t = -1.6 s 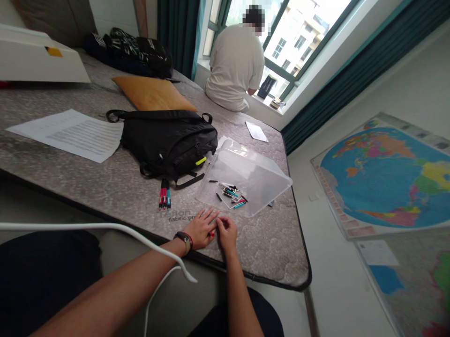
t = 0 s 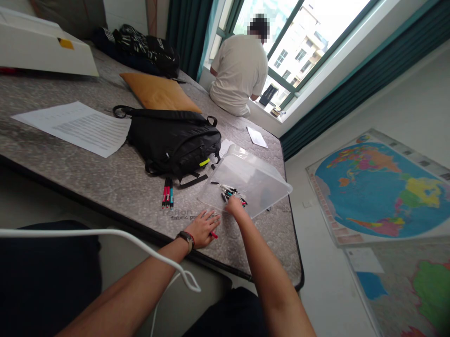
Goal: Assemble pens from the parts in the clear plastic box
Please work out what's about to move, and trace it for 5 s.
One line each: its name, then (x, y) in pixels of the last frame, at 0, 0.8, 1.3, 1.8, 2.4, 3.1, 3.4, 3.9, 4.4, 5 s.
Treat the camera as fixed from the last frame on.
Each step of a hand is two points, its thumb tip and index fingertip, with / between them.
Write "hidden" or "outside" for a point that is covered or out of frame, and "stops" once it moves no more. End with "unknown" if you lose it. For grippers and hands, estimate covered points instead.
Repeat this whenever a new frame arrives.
black pen grip section: hidden hidden hidden hidden hidden hidden (234, 200) (222, 221) (241, 223) (236, 232)
right hand: (229, 207)/(228, 201) (232, 237)/(229, 232) (223, 242)/(217, 239) (220, 234)/(213, 235) (215, 239)/(222, 219) (225, 199)/(224, 197) (231, 202)/(230, 195) (216, 222)/(221, 215) (236, 225)/(242, 217) (235, 236)/(238, 227)

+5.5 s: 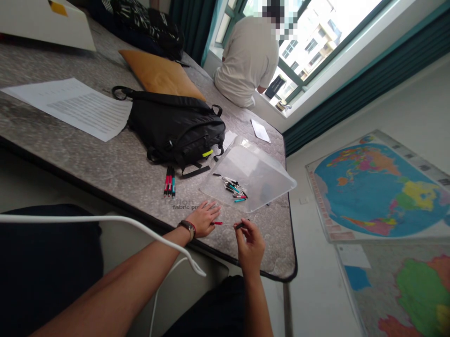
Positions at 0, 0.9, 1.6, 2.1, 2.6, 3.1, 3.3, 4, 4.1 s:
black pen grip section: (239, 226) (246, 226) (237, 225) (244, 226) (235, 224) (227, 222) (226, 222) (229, 217) (230, 216)
right hand: (238, 229)/(241, 221) (248, 227)/(244, 220) (238, 228)/(234, 221) (244, 229)/(241, 221) (236, 228)/(233, 221) (226, 225)/(223, 218) (225, 225)/(222, 218) (228, 217)/(226, 217) (227, 216)/(227, 218)

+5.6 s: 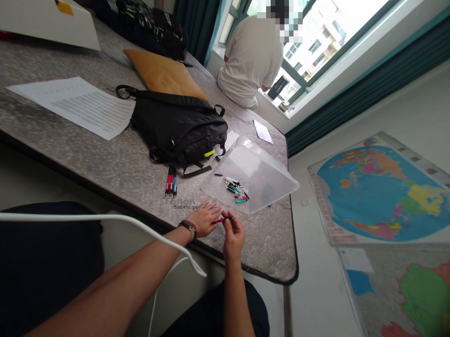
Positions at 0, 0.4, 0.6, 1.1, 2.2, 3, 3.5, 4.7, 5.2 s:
red pen barrel: (219, 221) (219, 221) (221, 221) (221, 220) (220, 221) (216, 206) (217, 210) (220, 202) (217, 199)
black pen grip section: (227, 218) (228, 219) (232, 220) (232, 220) (229, 218) (211, 201) (220, 198) (214, 192) (210, 194)
right hand: (227, 220)/(229, 213) (229, 219)/(231, 213) (230, 218)/(232, 218) (232, 219)/(233, 217) (229, 218)/(227, 214) (210, 206)/(207, 204) (218, 201)/(214, 206) (239, 184)/(238, 183) (222, 194)/(219, 196)

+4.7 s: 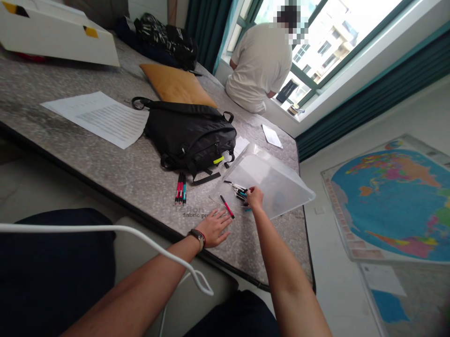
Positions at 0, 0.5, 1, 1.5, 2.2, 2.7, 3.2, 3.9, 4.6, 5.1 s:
red pen barrel: (229, 211) (225, 207) (235, 218) (236, 222) (230, 225) (228, 225) (229, 234) (223, 220) (229, 223) (229, 224)
black pen grip section: (223, 199) (219, 202) (231, 210) (234, 214) (227, 216) (232, 223) (235, 237) (227, 215) (234, 220) (240, 224)
left hand: (230, 233)/(234, 221) (229, 233)/(233, 222) (228, 232)/(235, 221) (228, 232)/(236, 222) (227, 226)/(228, 225) (221, 226)/(223, 223) (224, 232)/(226, 229) (223, 220)/(221, 218) (227, 225)/(220, 225) (226, 225)/(220, 224)
right hand: (248, 191)/(247, 190) (230, 202)/(228, 204) (234, 218)/(232, 220) (233, 226)/(230, 224) (248, 236)/(251, 225) (246, 231)/(246, 220) (249, 222)/(238, 214) (221, 229)/(220, 228) (258, 227)/(254, 225) (250, 226)/(247, 223)

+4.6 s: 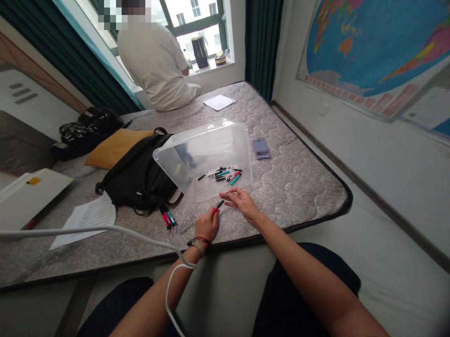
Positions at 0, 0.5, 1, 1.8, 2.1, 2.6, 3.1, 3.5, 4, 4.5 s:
red pen barrel: (216, 211) (216, 211) (220, 211) (221, 213) (220, 213) (221, 212) (221, 212) (220, 210) (234, 193) (236, 195)
black pen grip section: (221, 204) (221, 204) (226, 207) (226, 208) (226, 208) (226, 208) (226, 208) (224, 206) (243, 186) hidden
small silver pen tip: (224, 198) (225, 200) (229, 204) (230, 205) (229, 205) (230, 205) (230, 205) (228, 203) hidden hidden
right hand: (228, 195)/(229, 195) (226, 199)/(224, 199) (228, 200)/(232, 210) (229, 201)/(234, 210) (228, 201)/(233, 209) (228, 201)/(236, 209) (230, 202)/(235, 208) (227, 200)/(231, 207) (242, 185)/(240, 189) (236, 193)/(234, 194)

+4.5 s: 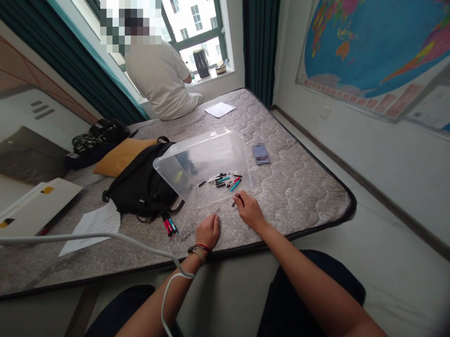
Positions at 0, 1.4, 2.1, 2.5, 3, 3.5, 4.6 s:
white pen part: hidden hidden hidden (210, 177) (207, 178) (211, 188) (215, 188)
left hand: (218, 218)/(218, 222) (224, 174)/(226, 173) (211, 183)/(211, 182) (206, 182)/(205, 182) (210, 185)/(210, 189) (211, 194)/(207, 193) (218, 191)/(218, 185)

